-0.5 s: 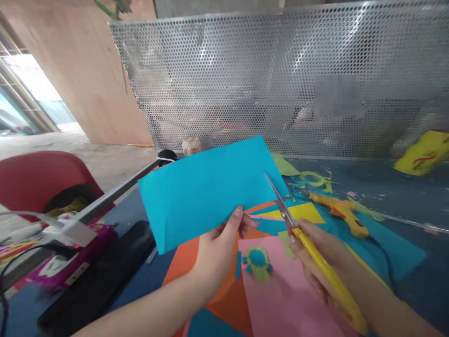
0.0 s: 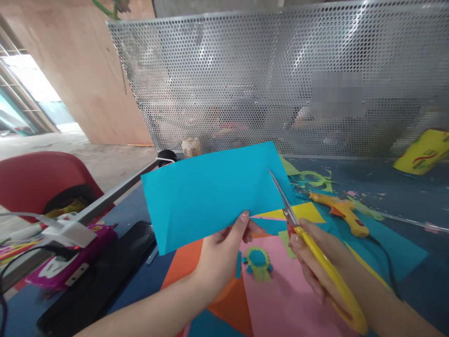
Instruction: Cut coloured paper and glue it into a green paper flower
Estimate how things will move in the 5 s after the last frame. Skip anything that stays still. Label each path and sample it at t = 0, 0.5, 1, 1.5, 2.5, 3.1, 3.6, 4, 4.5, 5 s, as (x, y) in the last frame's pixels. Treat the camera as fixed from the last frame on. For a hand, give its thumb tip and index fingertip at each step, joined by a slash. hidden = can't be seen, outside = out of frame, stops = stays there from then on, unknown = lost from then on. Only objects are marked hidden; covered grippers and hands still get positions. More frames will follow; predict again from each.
yellow and red scissors: (298, 232) (302, 229) (307, 227) (310, 226) (318, 206) (307, 202) (306, 200) (303, 199) (299, 202) (310, 202)
blue paper sheet: (216, 195) (228, 193) (240, 196) (236, 201) (236, 194) (252, 157) hidden hidden hidden hidden
left hand: (246, 213)/(256, 236) (250, 215)/(262, 239) (261, 222)/(270, 249) (264, 229)/(273, 256) (236, 208)/(232, 216) (252, 157)/(248, 157) (255, 150)/(250, 147) (279, 238)/(263, 229) (265, 225)/(261, 215) (257, 216)/(261, 209)
right hand: (277, 238)/(296, 251) (288, 227)/(297, 242) (290, 218)/(296, 243) (295, 215)/(297, 254) (303, 200)/(305, 220) (297, 194)/(290, 204) (294, 193)/(286, 202) (292, 196)/(286, 203) (288, 200)/(283, 203) unknown

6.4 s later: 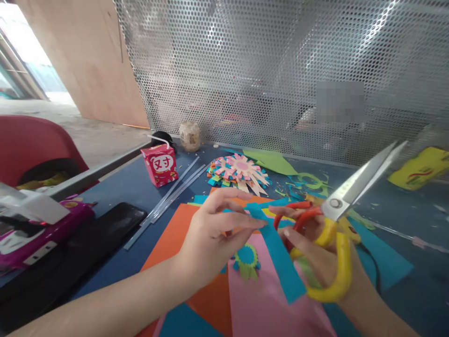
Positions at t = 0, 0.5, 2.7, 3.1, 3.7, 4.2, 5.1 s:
yellow and red scissors: (331, 213) (325, 221) hidden hidden (287, 247) (287, 248) (284, 249)
blue paper strip: (278, 253) (274, 223) (228, 173) (228, 173) (226, 176) (231, 180) (236, 185)
left hand: (252, 223)/(263, 229) (262, 223)/(252, 211) (238, 197)/(232, 212) (239, 197)/(232, 213) (237, 197)/(231, 212) (242, 202)/(233, 219) (237, 198)/(237, 222)

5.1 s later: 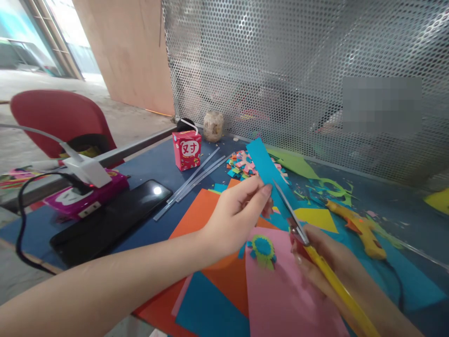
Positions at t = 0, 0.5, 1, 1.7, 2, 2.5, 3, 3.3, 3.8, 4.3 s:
yellow and red scissors: (307, 245) (306, 245) (307, 246) (305, 245) (305, 243) (316, 227) (313, 234) (313, 237) stops
blue paper strip: (269, 175) (269, 175) (267, 175) (269, 179) (266, 173) (272, 179) (284, 191) (289, 191) (288, 192) (276, 195)
left hand: (269, 187)/(267, 210) (269, 188)/(267, 210) (264, 180)/(261, 198) (267, 183)/(262, 202) (268, 186)/(260, 202) (267, 178)/(259, 193) (282, 196)/(275, 210) (280, 201)/(265, 218) (275, 199)/(264, 218) (275, 200)/(263, 221)
right hand: (286, 252)/(298, 255) (287, 253)/(300, 258) (286, 255)/(299, 258) (282, 254)/(299, 259) (285, 251)/(293, 250) (298, 232)/(311, 236) (298, 238)/(304, 244) (300, 239)/(303, 244) (295, 244)/(310, 250) (295, 246)/(315, 254)

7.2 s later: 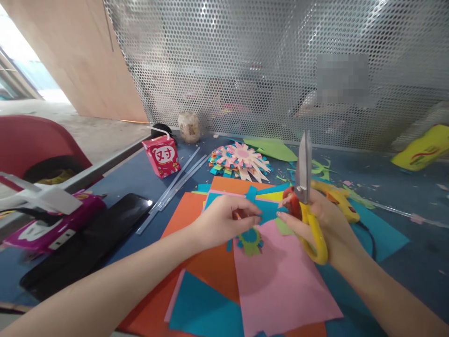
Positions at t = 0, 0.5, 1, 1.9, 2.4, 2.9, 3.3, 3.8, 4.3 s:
yellow and red scissors: hidden hidden (295, 196) (283, 201) (312, 191) (306, 200) (299, 204) (306, 199) (310, 198)
blue paper strip: hidden hidden hidden hidden (254, 208) (275, 215) (271, 219) (268, 210) (266, 208)
left hand: (259, 220)/(261, 221) (240, 185)/(237, 196) (239, 194)/(242, 188) (243, 188)/(246, 184) (266, 208)/(261, 209) (279, 229)/(270, 218) (272, 223)/(263, 210) (267, 217)/(259, 204) (271, 214)/(259, 203)

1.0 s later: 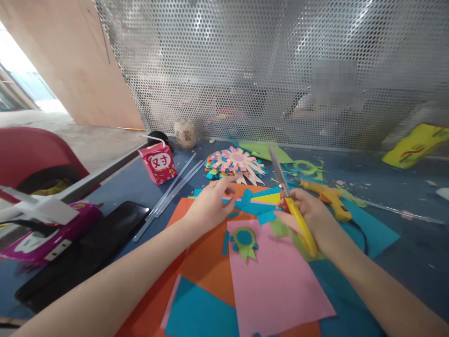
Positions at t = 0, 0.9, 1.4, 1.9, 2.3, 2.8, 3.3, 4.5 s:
yellow and red scissors: (288, 198) (277, 203) (302, 193) (296, 202) (291, 205) (297, 200) (301, 199) hidden
blue paper strip: hidden hidden (248, 212) (268, 217) (264, 221) (262, 213) (260, 211) (259, 216)
left hand: (234, 198)/(237, 191) (238, 192)/(242, 188) (259, 211)/(255, 212) (271, 231)/(263, 221) (265, 225)/(257, 212) (261, 220)/(252, 207) stops
right hand: (274, 212)/(279, 205) (275, 214)/(279, 207) (272, 203)/(286, 195) (267, 209)/(279, 204) (261, 215)/(274, 211) (266, 207)/(276, 205) (266, 212)/(278, 206) unknown

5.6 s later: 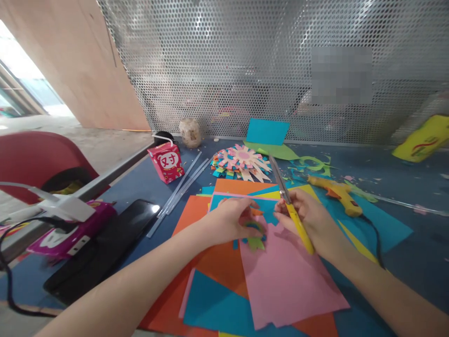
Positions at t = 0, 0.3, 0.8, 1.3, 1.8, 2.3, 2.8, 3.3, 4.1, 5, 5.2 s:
yellow and red scissors: (288, 203) (289, 203) (297, 203) (292, 206) (298, 205) (301, 200) (286, 211) stops
blue paper strip: (254, 226) (252, 227) (264, 210) (267, 209) (268, 212) (265, 199) (244, 179) stops
left hand: (262, 235)/(262, 215) (262, 241)/(261, 216) (264, 221)/(263, 205) (269, 217)/(262, 205) (267, 216)/(262, 217) (264, 200)/(258, 202) (246, 180)/(241, 188) (248, 182)/(244, 189) (249, 181)/(242, 189) (246, 178)/(244, 189) (245, 178)/(243, 189)
right hand: (271, 217)/(279, 206) (271, 215)/(278, 203) (268, 215)/(279, 208) (268, 217)/(277, 208) (275, 215)/(282, 208) (273, 209)/(286, 202) (272, 220)/(282, 217) (272, 219)/(280, 216) (274, 225)/(283, 220) (272, 222)/(285, 225) (271, 223)/(285, 225)

